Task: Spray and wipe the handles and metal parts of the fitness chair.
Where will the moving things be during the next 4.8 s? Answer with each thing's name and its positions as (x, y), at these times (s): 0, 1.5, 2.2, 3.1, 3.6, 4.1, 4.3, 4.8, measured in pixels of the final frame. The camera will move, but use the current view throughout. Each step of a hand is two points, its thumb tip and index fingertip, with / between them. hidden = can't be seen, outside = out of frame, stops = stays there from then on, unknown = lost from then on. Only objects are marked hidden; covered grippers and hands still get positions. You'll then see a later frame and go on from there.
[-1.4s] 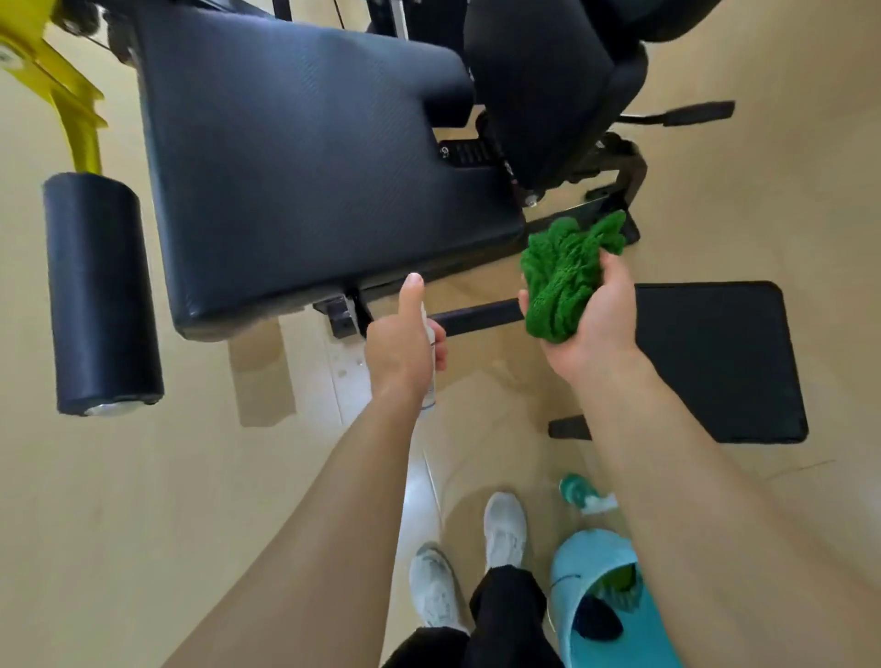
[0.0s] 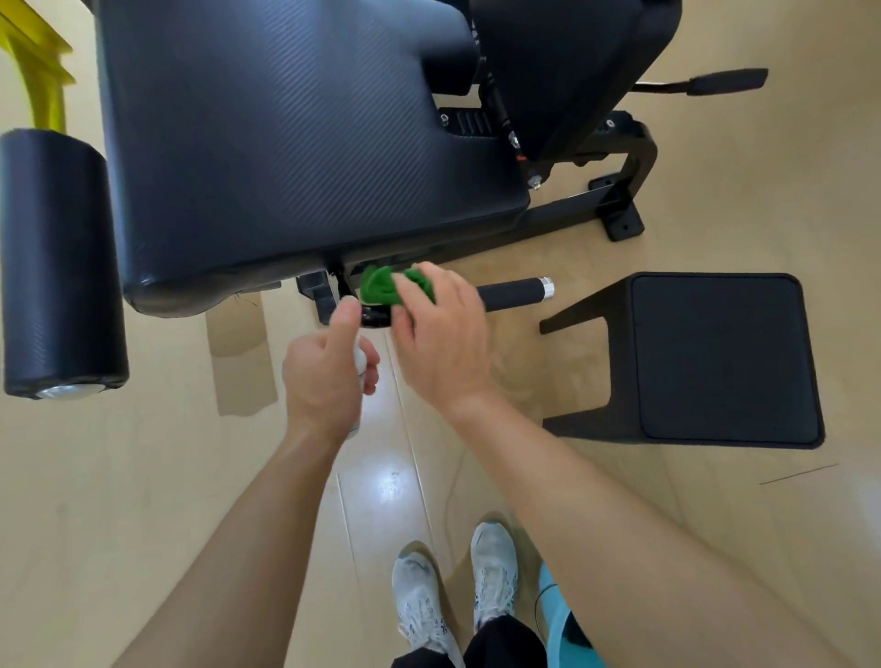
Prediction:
green cleaning cloth: (392, 285) (439, 300) (382, 364) hidden hidden hidden hidden hidden
small white spray bottle: (358, 372) (327, 348) (272, 354) hidden hidden hidden hidden hidden
left hand: (345, 302)/(377, 368) (316, 260)/(347, 336) (255, 219)/(304, 335) unknown
right hand: (399, 305)/(400, 284) (469, 303)/(449, 270) (418, 327)/(369, 334) unknown

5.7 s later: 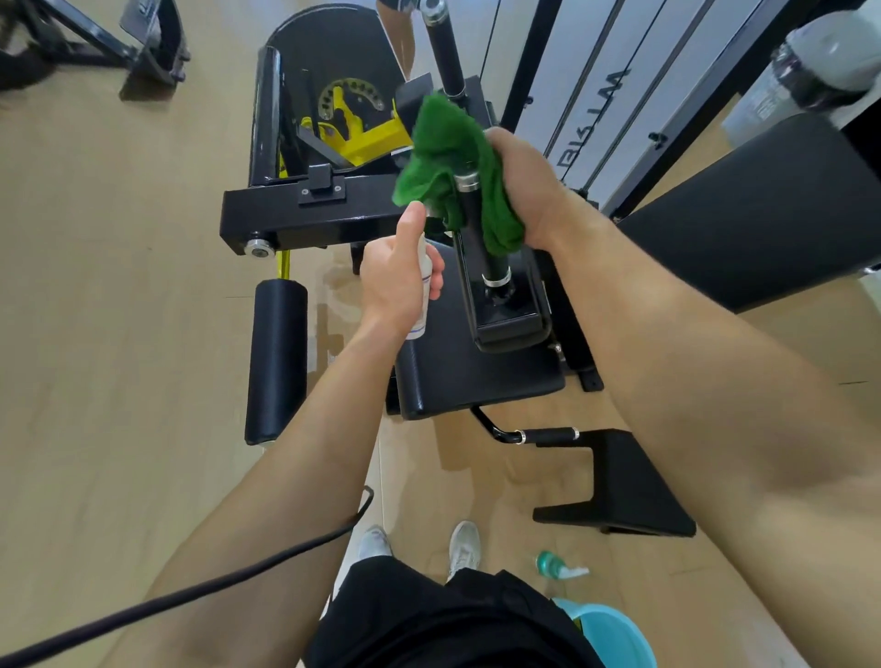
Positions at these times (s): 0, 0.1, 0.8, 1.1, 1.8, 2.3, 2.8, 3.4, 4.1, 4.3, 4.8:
green cleaning cloth: (452, 165) (451, 182) (466, 165) (486, 240) (513, 203) (518, 81) (504, 60) (523, 54) outside (432, 37) (424, 3)
small white spray bottle: (421, 287) (424, 288) (408, 292) (407, 291) (389, 206) (399, 133) (407, 74) (384, 106) (365, 97) (369, 94) (355, 93)
left hand: (412, 209)/(440, 270) (415, 211)/(442, 274) (398, 218)/(426, 279) (403, 217)/(425, 278) (398, 126)/(410, 198) (429, 52)/(408, 118) (424, 61)/(397, 91) (416, 70)/(394, 115) (376, 33)/(386, 79) (379, 31)/(387, 79) (365, 32)/(371, 84)
right hand: (469, 145)/(449, 174) (481, 152)/(445, 185) (431, 183)/(476, 151) (462, 264)/(507, 221) (500, 198)/(497, 196) (558, 36)/(510, 55) (530, 20)/(502, 33) (553, 17)/(524, 32) outside (453, 18)/(438, 32) outside

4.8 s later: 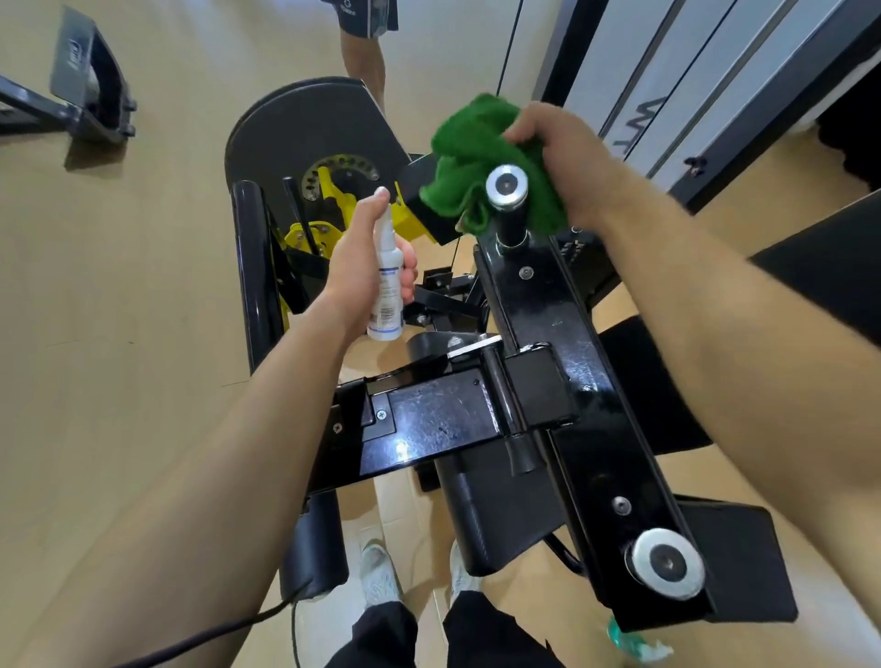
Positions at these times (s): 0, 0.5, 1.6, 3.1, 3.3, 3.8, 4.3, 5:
green cleaning cloth: (482, 163) (478, 200) (668, 300) (699, 627) (680, 616) (706, 581) (606, 557) (621, 555)
small white spray bottle: (387, 280) (412, 275) (428, 337) (630, 631) (632, 630) (635, 628) (618, 607) (620, 587)
left hand: (389, 194)/(409, 266) (421, 182)/(441, 260) (456, 217)/(466, 324) (645, 597)/(624, 638) (635, 590)/(624, 627) (642, 591)/(643, 628) (620, 568)/(622, 603) (621, 547)/(621, 581)
right hand: (498, 139)/(480, 156) (507, 190)/(481, 187) (709, 267)/(661, 258) (740, 626)/(709, 608) (715, 615)/(692, 604) (721, 579)/(709, 567) (618, 560)/(604, 545) (654, 551)/(623, 530)

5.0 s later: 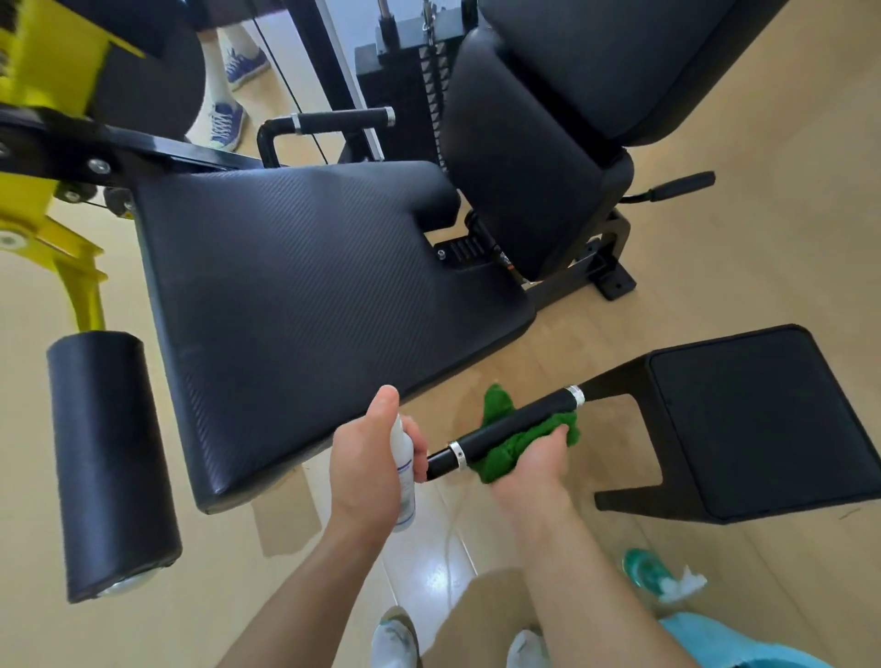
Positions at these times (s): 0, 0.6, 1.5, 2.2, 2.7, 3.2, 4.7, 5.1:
green cleaning cloth: (518, 441) (505, 285) (385, 96) (293, 101) (364, 128) (365, 136) (330, 43) outside
small white spray bottle: (402, 472) (410, 303) (337, 149) (284, 110) (270, 103) (261, 88) hidden hidden
left hand: (390, 397)/(417, 464) (384, 223)/(425, 276) (311, 96)/(338, 121) (241, 58)/(281, 86) (215, 52)/(261, 78) (201, 31)/(251, 64) unknown
right hand: (568, 420)/(521, 402) (524, 231)/(500, 275) (400, 69)/(391, 95) (299, 96)/(303, 119) (391, 94)/(392, 110) (379, 139)/(368, 150) outside/(323, 13) outside

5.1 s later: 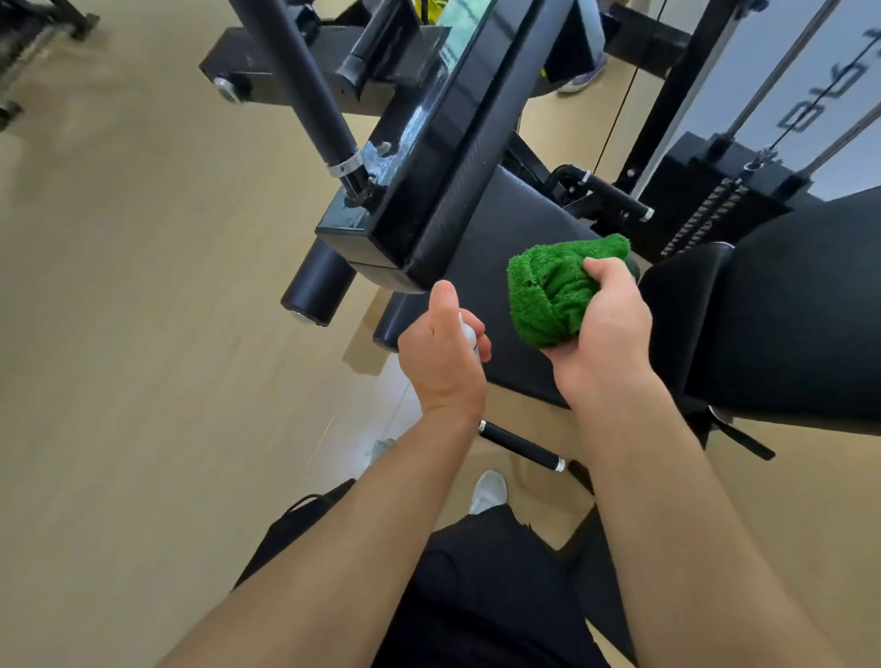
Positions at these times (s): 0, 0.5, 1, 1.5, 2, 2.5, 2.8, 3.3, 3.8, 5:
green cleaning cloth: (553, 288) (491, 159) (476, 148) (488, 190) (627, 72) (632, 83) (640, 53) (530, 67) (539, 64) (561, 61)
small white spray bottle: (469, 339) (416, 327) (357, 311) (438, 208) (540, 209) (573, 149) (586, 103) (514, 44) (482, 45) (510, 56)
left hand: (444, 290)/(487, 335) (412, 258)/(436, 333) (352, 246)/(391, 322) (402, 98)/(459, 186) (512, 126)/(553, 177) (547, 68)/(585, 119) (565, 24)/(597, 62) outside/(538, 13) outside/(506, 9) outside/(539, 32)
right hand: (577, 266)/(568, 260) (470, 173)/(483, 157) (449, 189)/(445, 195) (439, 245)/(436, 238) (646, 57)/(631, 52) (655, 67)/(641, 60) (658, 35)/(643, 32) (501, 102)/(490, 87) (508, 103)/(499, 100) (560, 32)/(535, 50)

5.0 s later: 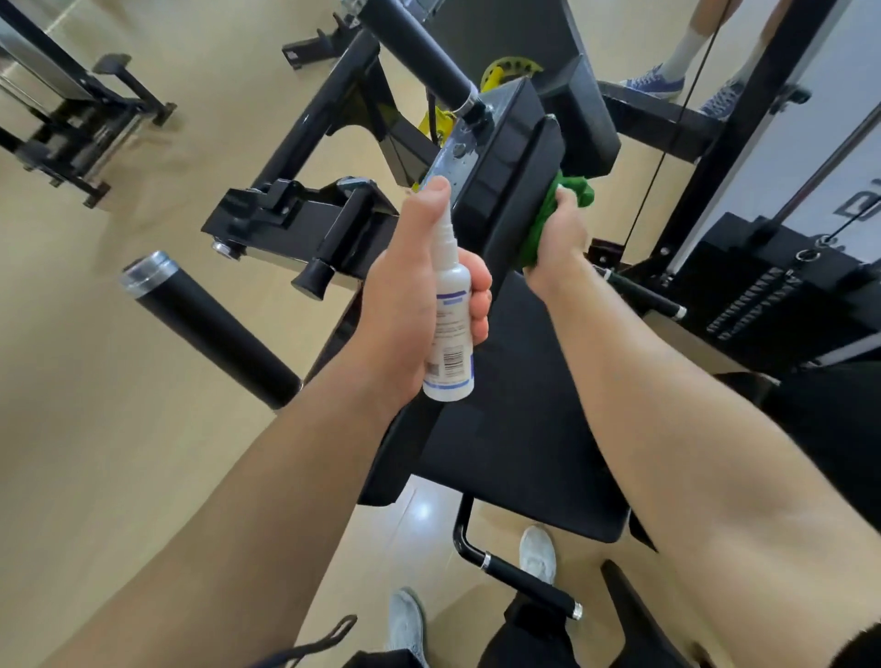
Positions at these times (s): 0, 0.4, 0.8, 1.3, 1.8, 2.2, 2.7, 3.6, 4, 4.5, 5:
green cleaning cloth: (553, 209) (457, 401) (378, 548) (410, 610) (396, 515) (321, 503) (297, 470) (428, 547) (414, 463) (455, 394) (448, 427)
small white spray bottle: (449, 314) (336, 500) outside (291, 606) (263, 595) (229, 593) (236, 595) (263, 548) (308, 446) (354, 390) (340, 414)
left hand: (449, 190)/(480, 290) (345, 389)/(380, 487) (249, 600)/(272, 667) (294, 530)/(303, 607) (269, 510)/(270, 597) (224, 510)/(241, 585) (234, 519)/(250, 584) (273, 483)/(276, 547) (319, 399)/(321, 448) (363, 368)/(363, 401) (328, 388)/(343, 426)
right hand: (548, 186)/(526, 196) (465, 382)/(421, 405) (409, 532)/(359, 514) (430, 600)/(405, 563) (417, 526)/(399, 476) (348, 489)/(314, 476) (319, 464)/(319, 458) (428, 553)/(433, 536) (415, 440)/(422, 442) (450, 368)/(462, 363) (454, 416)/(449, 404)

